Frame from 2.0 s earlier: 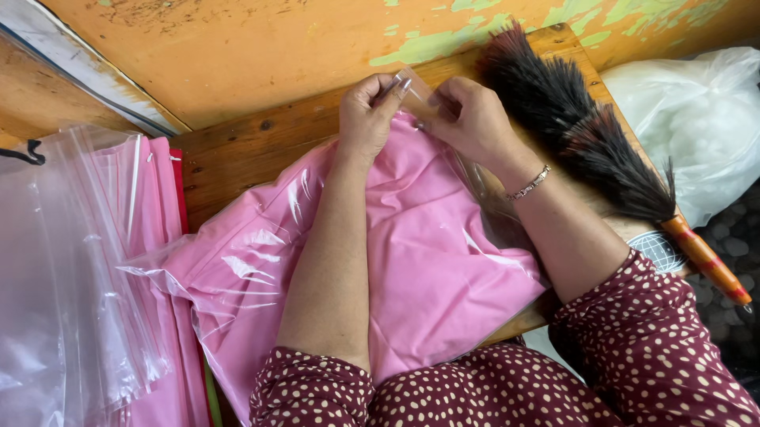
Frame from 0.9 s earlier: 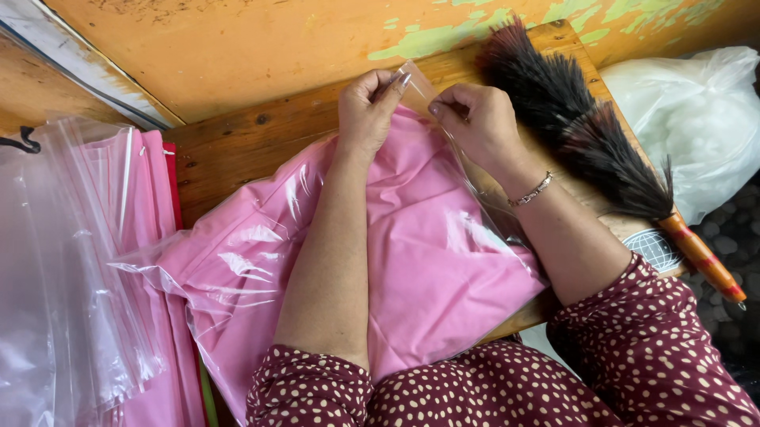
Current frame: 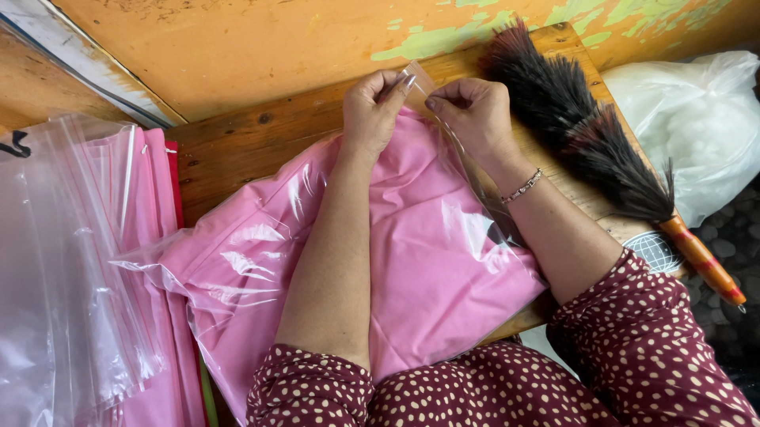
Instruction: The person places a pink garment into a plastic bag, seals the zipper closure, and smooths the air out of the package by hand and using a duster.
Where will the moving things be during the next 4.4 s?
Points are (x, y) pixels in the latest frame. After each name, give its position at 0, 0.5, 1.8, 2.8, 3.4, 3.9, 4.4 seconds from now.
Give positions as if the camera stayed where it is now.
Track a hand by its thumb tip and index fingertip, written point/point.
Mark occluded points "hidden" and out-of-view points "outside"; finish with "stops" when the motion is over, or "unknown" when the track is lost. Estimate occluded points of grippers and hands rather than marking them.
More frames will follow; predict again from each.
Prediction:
left hand: (413, 82)/(411, 88) (416, 85)/(415, 90) (421, 88)/(417, 98) (428, 86)/(422, 98) (416, 92)/(413, 92) (426, 97)/(424, 99) (420, 88)/(413, 96)
right hand: (428, 103)/(432, 99) (428, 106)/(439, 106) (429, 102)/(427, 101) (429, 105)/(424, 104) (429, 112)/(432, 115) (430, 107)/(431, 109) (446, 120)/(441, 118)

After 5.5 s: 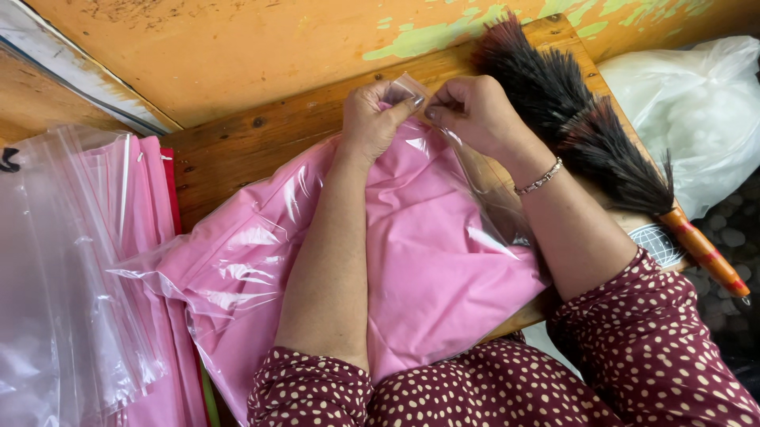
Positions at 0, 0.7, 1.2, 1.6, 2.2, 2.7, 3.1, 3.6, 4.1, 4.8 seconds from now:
clear zip bag with pink garment: (378, 250) (377, 250) (377, 249) (377, 249) (378, 250) (377, 251) (372, 250) (355, 249) (354, 244) (368, 242)
left hand: (422, 102)/(418, 102) (414, 93)/(405, 97) (411, 92)/(404, 94) (408, 92)/(401, 94) (427, 102)/(421, 93) (420, 95)/(409, 100) (401, 85)/(385, 93) (362, 66)/(349, 65) (362, 70)/(346, 76) (441, 148)/(432, 135)
right hand: (431, 117)/(431, 115) (452, 128)/(453, 133) (450, 128)/(451, 130) (457, 134)/(456, 135) (428, 115)/(431, 118) (455, 137)/(472, 146) (464, 151)/(481, 158) (444, 140)/(439, 143) (437, 141)/(435, 146) (456, 157)/(452, 151)

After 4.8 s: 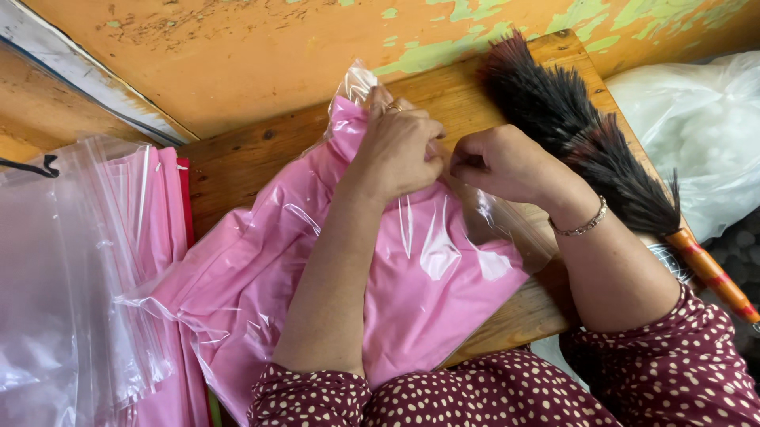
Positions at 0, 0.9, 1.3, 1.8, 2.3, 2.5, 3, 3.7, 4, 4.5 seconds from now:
clear zip bag with pink garment: (368, 254) (366, 253) (357, 256) (354, 256) (364, 256) (353, 258) (359, 259) (350, 260) (350, 261) (341, 261)
left hand: (440, 165)/(433, 152) (421, 156)/(418, 163) (404, 156)/(402, 160) (394, 157)/(397, 160) (425, 172)/(425, 179) (397, 171)/(397, 179) (409, 174)/(409, 178) (408, 174)/(408, 173) (409, 171)/(411, 175) (384, 173)/(386, 174)
right hand: (456, 174)/(453, 167) (445, 169)/(445, 164) (451, 179)/(451, 180) (449, 181)/(450, 187) (450, 182)/(457, 186) (457, 192)/(460, 199) (439, 186)/(442, 188) (452, 187)/(455, 192) (447, 191)/(451, 198) (446, 191)/(450, 202)

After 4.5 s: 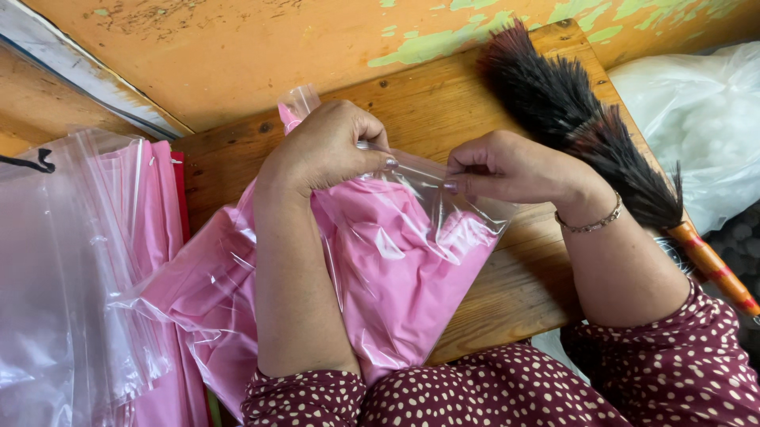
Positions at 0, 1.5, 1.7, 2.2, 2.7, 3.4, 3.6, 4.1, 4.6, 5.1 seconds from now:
clear zip bag with pink garment: (341, 256) (327, 252) (327, 251) (341, 243) (344, 244) (357, 246) (353, 251) (348, 262) (343, 269) (336, 268)
left hand: (384, 168)/(386, 169) (347, 152)/(340, 164) (336, 149)/(334, 153) (447, 148)/(439, 156) (424, 133)/(428, 73) (418, 108)/(384, 98) (433, 186)/(390, 151) (425, 183)/(408, 130) (450, 176)/(419, 129) (457, 181)/(421, 134)
right hand: (448, 186)/(452, 197) (480, 184)/(504, 199) (492, 189)/(531, 188) (451, 164)/(471, 170) (453, 152)/(453, 156) (458, 144)/(478, 150) (462, 148)/(479, 153) (461, 201)/(479, 202) (454, 165)/(456, 166) (451, 142)/(456, 145)

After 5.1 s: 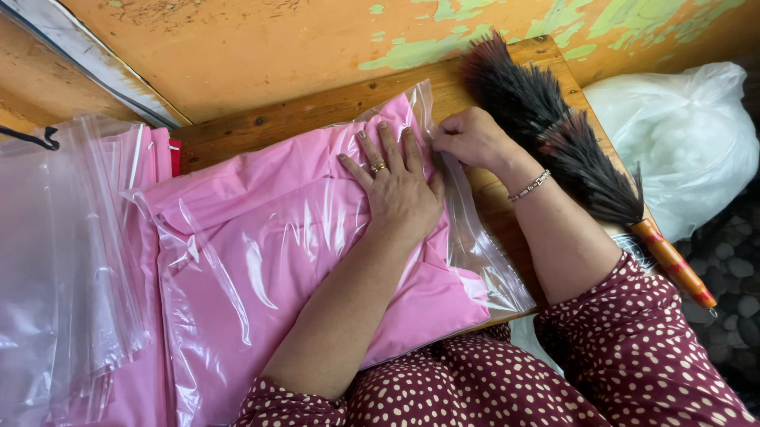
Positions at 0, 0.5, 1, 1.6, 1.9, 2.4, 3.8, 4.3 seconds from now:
clear zip bag with pink garment: (321, 257) (322, 257) (323, 257) (329, 257) (330, 253) (344, 236) stops
left hand: (438, 176)/(404, 129) (458, 184)/(406, 129) (461, 189)/(413, 132) (472, 202)/(431, 142) (476, 182)/(421, 129) (374, 179)/(350, 153) (362, 210)/(330, 164) (361, 208)/(329, 163)
right hand: (435, 142)/(440, 145) (437, 129)/(440, 136) (431, 107)/(434, 114) (453, 97)/(449, 102) (452, 83)/(460, 93) (474, 64)/(481, 73) (371, 269)/(378, 204) (392, 312)/(399, 239)

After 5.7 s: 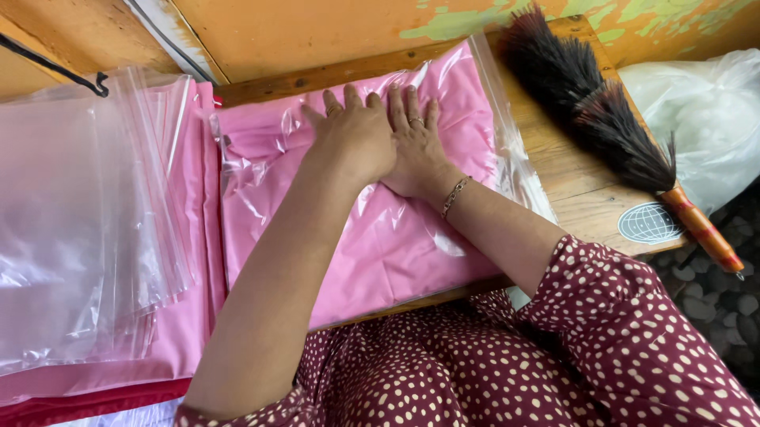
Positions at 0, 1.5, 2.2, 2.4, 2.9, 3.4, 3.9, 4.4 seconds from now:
clear zip bag with pink garment: (373, 196) (366, 200) (365, 203) (367, 203) (374, 204) stops
left hand: (375, 138)/(369, 92) (356, 87)/(310, 77) (356, 87)/(313, 75) (358, 91)/(312, 73) (406, 121)/(393, 104) (448, 87)/(442, 56) (439, 99)/(440, 95) (414, 66)/(407, 71)
right hand: (359, 153)/(374, 94) (407, 120)/(418, 87) (408, 116)/(420, 82) (427, 116)/(437, 73) (478, 80)/(477, 78) (460, 88)/(458, 81) (448, 100)/(448, 93) (468, 111)/(474, 118)

